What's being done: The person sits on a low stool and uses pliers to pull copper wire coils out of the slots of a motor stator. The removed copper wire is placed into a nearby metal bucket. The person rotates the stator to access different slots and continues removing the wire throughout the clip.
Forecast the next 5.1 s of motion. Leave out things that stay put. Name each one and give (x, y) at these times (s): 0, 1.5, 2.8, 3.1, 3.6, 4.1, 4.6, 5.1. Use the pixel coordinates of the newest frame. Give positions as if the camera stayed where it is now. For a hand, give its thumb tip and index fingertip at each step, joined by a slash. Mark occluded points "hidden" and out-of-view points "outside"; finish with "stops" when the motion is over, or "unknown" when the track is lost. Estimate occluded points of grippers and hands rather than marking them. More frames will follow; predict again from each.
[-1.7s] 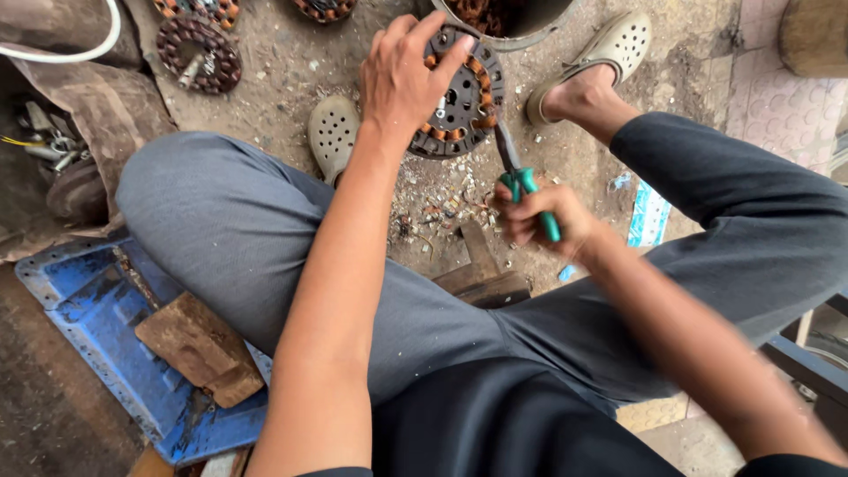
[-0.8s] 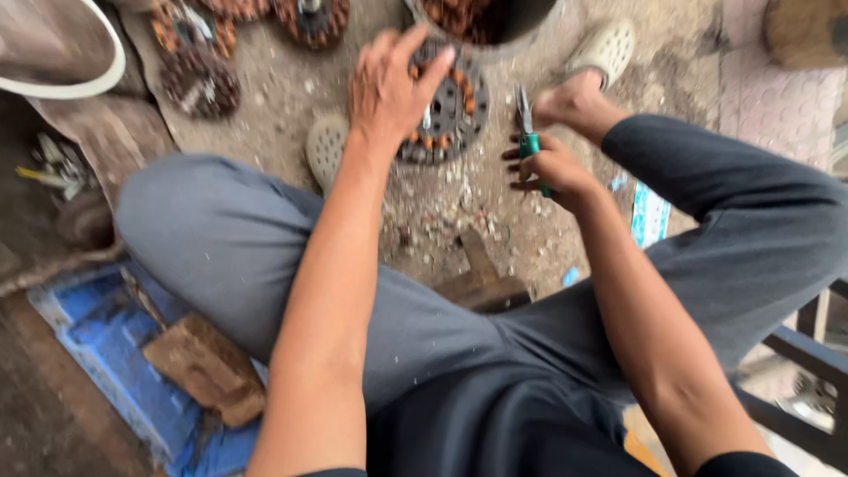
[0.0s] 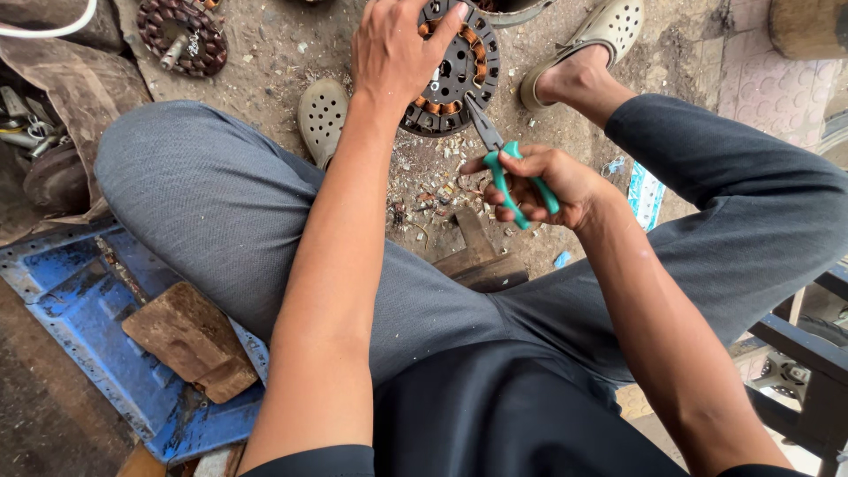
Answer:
green-handled needle-nose pliers: (501, 156) (543, 166) (538, 181) (625, 78) (574, 128) (521, 166) (523, 167) (511, 185)
round slotted motor stator with copper coils: (439, 70) (468, 89) stops
small copper wire coil: (450, 107) (497, 119) (527, 131) hidden hidden hidden hidden hidden
left hand: (461, 11)/outside (494, 24)/(459, 4) (490, 39)/(455, 17) (488, 36)/(456, 14) stops
right hand: (500, 153)/(469, 170) (538, 182)/(536, 158) (527, 188)/(511, 207) (596, 96)/(593, 87) (562, 147)/(544, 135) (517, 172)/(516, 184) (516, 178)/(512, 185) (513, 188)/(483, 199)

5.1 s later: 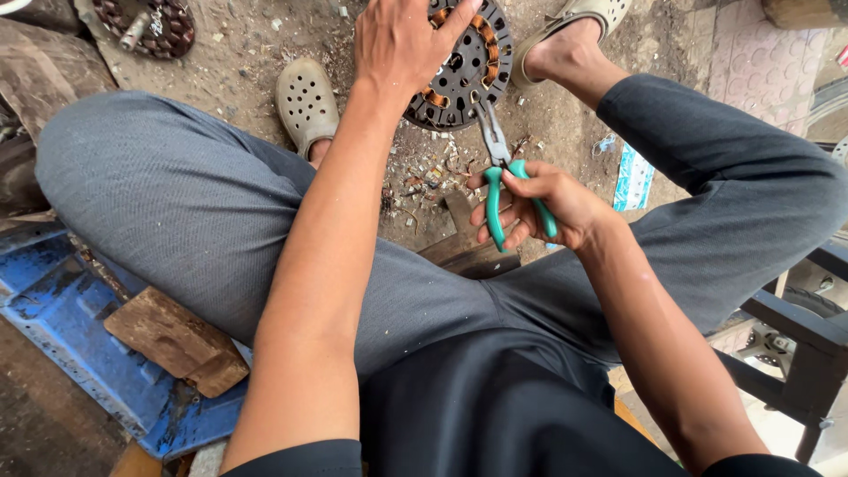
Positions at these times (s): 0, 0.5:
right hand: (505, 171)/(475, 184) (506, 153)/(482, 161)

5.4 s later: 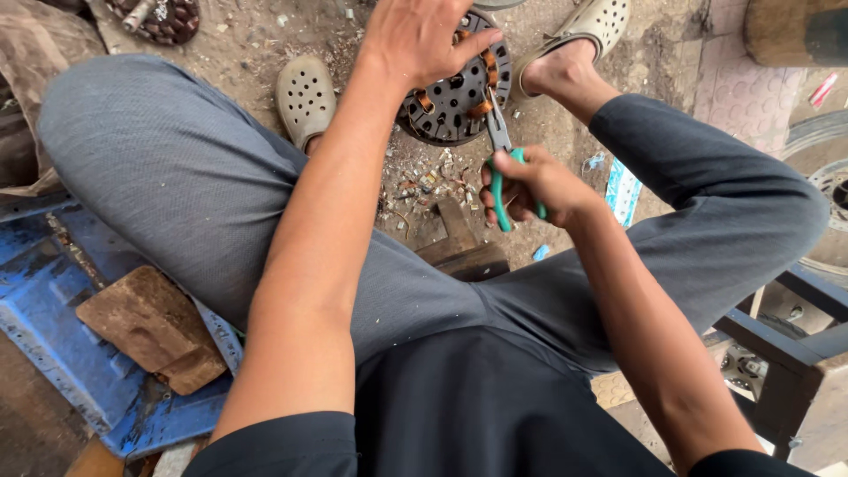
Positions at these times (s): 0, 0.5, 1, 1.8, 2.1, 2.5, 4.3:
green-handled needle-nose pliers: (505, 155) (557, 111) (557, 78) (510, 174) (512, 169) (517, 153) (513, 145)
small copper wire coil: (480, 109) (547, 43) hidden hidden hidden hidden hidden
right hand: (500, 156)/(497, 181) (538, 111)/(534, 118) (540, 84)/(540, 90) (497, 184)/(508, 200) (499, 179)/(521, 204) (504, 166)/(531, 190) (509, 147)/(512, 171)

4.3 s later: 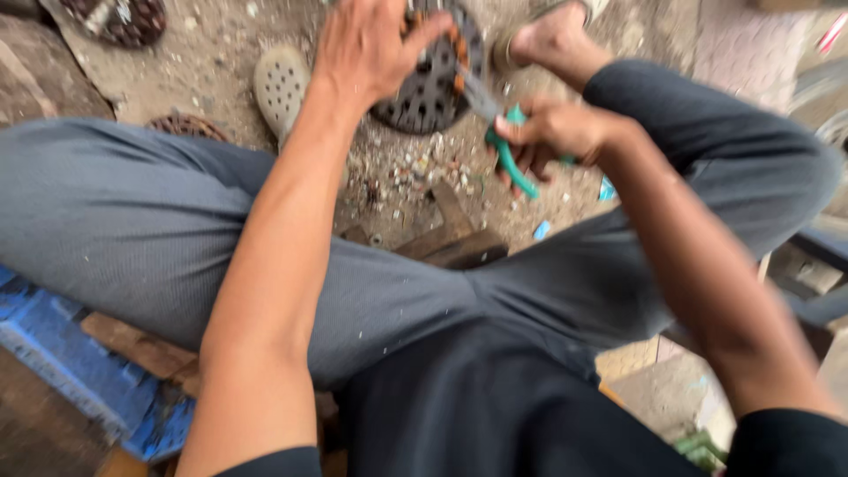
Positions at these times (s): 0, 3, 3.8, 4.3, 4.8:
green-handled needle-nose pliers: (502, 125) (530, 129) (511, 113) (507, 145) (545, 98)
small copper wire coil: hidden (469, 78) (470, 95) (488, 83) (539, 3)
left hand: (451, 23)/outside (444, 11)/outside (460, 27)/(417, 1) (448, 22)/outside unknown
right hand: (498, 127)/(503, 151) (522, 147)/(535, 138) (506, 123)/(503, 101) (498, 152)/(485, 172) (523, 105)/(502, 122)

